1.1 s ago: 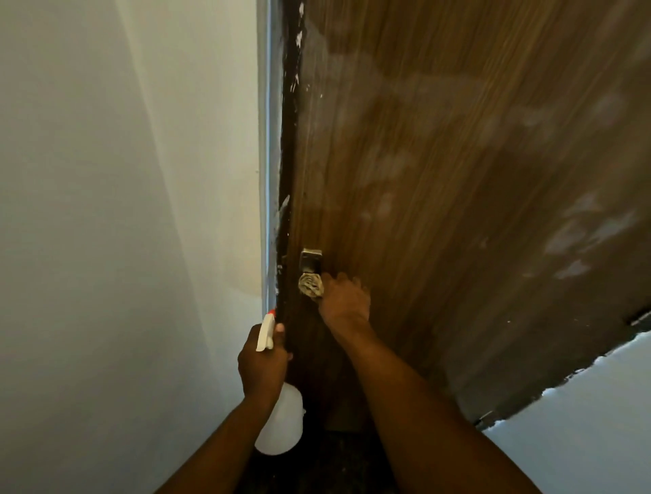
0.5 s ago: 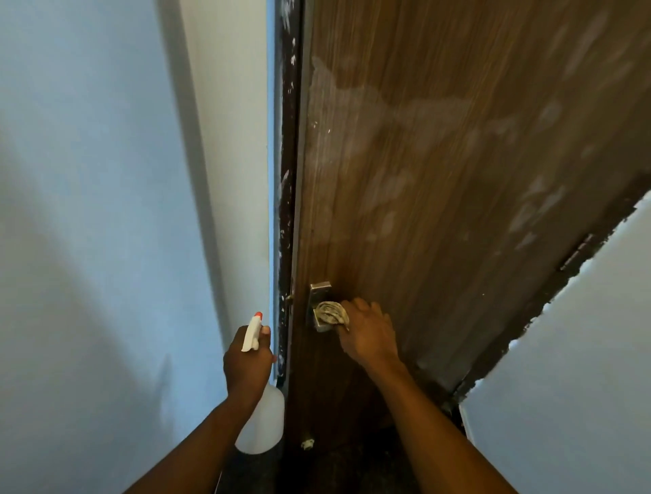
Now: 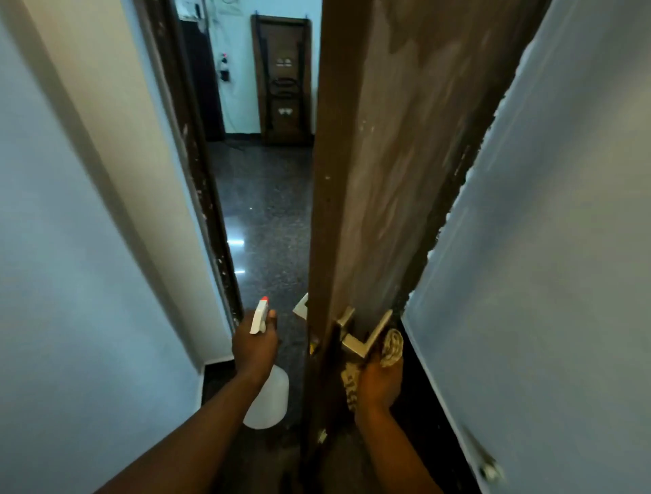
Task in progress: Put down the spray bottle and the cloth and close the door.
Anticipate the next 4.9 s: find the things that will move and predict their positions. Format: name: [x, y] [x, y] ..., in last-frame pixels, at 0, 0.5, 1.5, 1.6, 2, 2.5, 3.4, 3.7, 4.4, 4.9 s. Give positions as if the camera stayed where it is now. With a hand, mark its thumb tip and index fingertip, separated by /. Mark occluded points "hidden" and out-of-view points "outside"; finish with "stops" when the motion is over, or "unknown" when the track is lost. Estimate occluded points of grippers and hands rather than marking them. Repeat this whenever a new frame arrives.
brown wooden door: [397, 183] [461, 212] [535, 246] [535, 246] [535, 246] [535, 246] [535, 246] [535, 246] [535, 246] outside
white spray bottle with red nozzle: [264, 379] hidden hidden [341, 211] [368, 189] [393, 186] [386, 199] [386, 199] hidden hidden
checkered cloth: [387, 351] hidden hidden [385, 242] [397, 210] [410, 209] [399, 217] [399, 217] hidden hidden

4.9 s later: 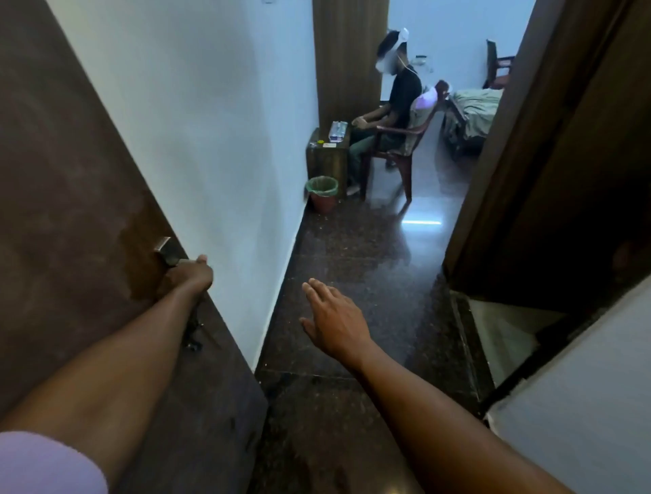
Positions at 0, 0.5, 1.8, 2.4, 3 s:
brown wooden door: [86, 265] [164, 251] [474, 485] outside hidden
left hand: [201, 258]/[185, 272] [293, 290]/[283, 312] outside unknown
right hand: [301, 316]/[307, 279] [375, 373]/[382, 340] unknown

